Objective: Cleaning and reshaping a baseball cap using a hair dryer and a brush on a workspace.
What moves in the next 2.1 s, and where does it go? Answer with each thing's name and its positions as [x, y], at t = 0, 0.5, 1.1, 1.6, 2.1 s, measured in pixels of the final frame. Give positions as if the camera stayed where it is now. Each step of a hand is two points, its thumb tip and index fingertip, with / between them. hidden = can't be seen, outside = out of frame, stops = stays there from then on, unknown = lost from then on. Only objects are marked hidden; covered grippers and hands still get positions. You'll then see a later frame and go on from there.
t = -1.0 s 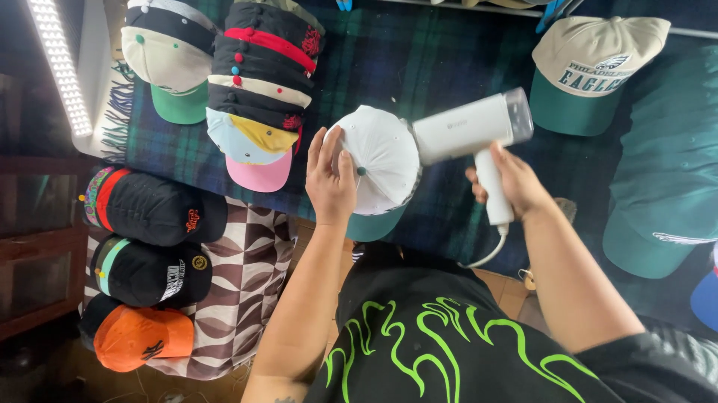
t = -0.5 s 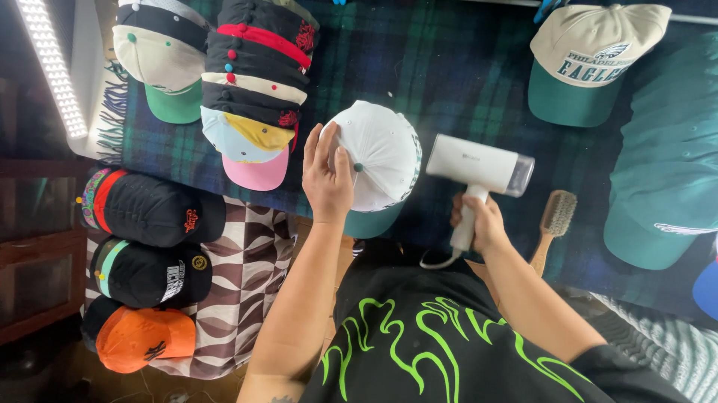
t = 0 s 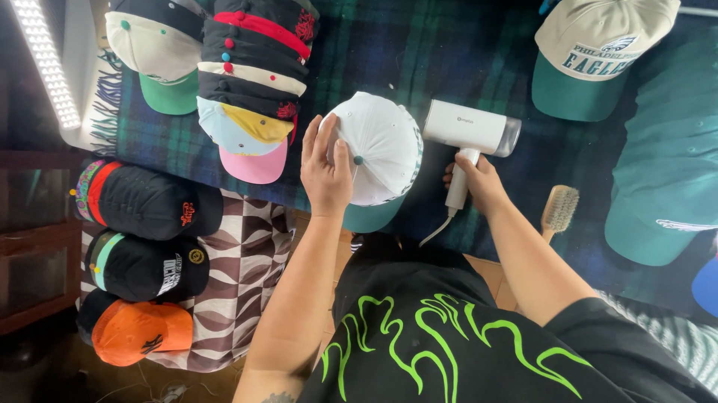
wooden brush: [555, 219] [536, 223] [469, 239] [224, 262] [251, 279]
left hand: [337, 143]/[333, 117] [313, 171]/[321, 158] [320, 196]/[327, 190] [299, 192]/[332, 193] [295, 192]/[332, 193]
right hand: [457, 156]/[458, 157] [536, 235]/[562, 230] [514, 269]/[532, 250] [372, 246]/[369, 234] [394, 248]/[380, 233]

